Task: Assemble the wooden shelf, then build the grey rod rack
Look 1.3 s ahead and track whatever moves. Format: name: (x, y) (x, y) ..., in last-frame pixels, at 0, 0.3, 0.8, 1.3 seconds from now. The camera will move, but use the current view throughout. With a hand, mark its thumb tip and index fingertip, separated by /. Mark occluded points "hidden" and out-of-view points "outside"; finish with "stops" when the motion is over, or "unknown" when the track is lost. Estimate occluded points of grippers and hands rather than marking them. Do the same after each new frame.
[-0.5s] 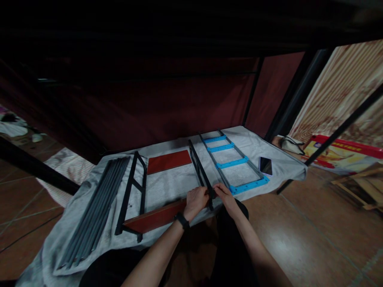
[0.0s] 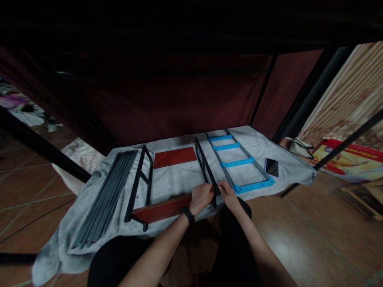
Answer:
black metal shelf frame with wooden board: (168, 209) (170, 209) (173, 208) (185, 206)
left hand: (213, 191)/(214, 192) (213, 191)/(213, 193) (215, 195)/(215, 196) (112, 218)/(118, 215)

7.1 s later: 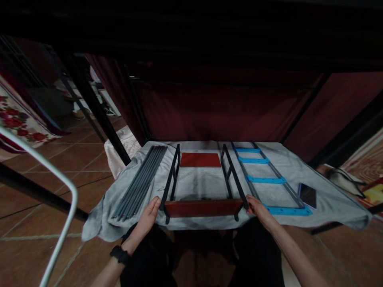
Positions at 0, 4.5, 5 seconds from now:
left hand: (163, 200)/(162, 205) (169, 215)/(166, 219) (167, 217)/(167, 218)
right hand: (246, 198)/(249, 207) (235, 213)/(237, 215) (238, 215)/(237, 218)

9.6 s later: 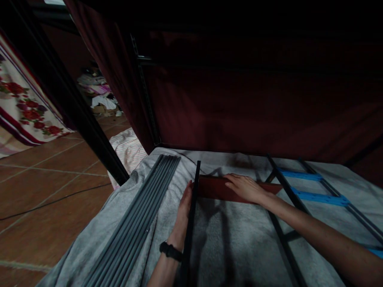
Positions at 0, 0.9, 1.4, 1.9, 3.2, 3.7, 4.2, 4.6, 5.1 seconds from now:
red-brown wooden shelf board: (236, 191) (238, 193) (237, 197) (231, 199) (225, 204) stops
black metal shelf frame with wooden board: (191, 227) (191, 231) (195, 236) (202, 236) (207, 238) stops
left hand: (193, 187)/(193, 183) (192, 188)/(197, 180) (193, 199)/(194, 197) (191, 200)/(196, 200) stops
right hand: (227, 184)/(222, 180) (204, 184)/(192, 174) (205, 185)/(194, 177) (206, 187)/(195, 179) (205, 191)/(194, 185) stops

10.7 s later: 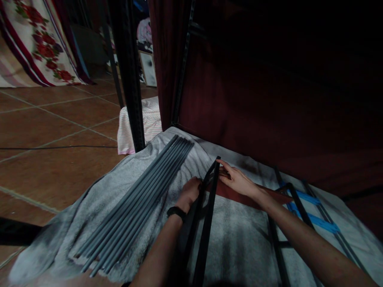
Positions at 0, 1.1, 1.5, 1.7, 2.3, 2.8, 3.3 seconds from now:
red-brown wooden shelf board: (244, 196) (237, 188) (240, 188) (229, 186) (233, 186) (230, 186) (234, 187)
black metal shelf frame with wooden board: (207, 221) (196, 192) (215, 207) (225, 214) (247, 231) (236, 230) (238, 233)
right hand: (222, 177)/(216, 161) (299, 225)/(289, 218) unknown

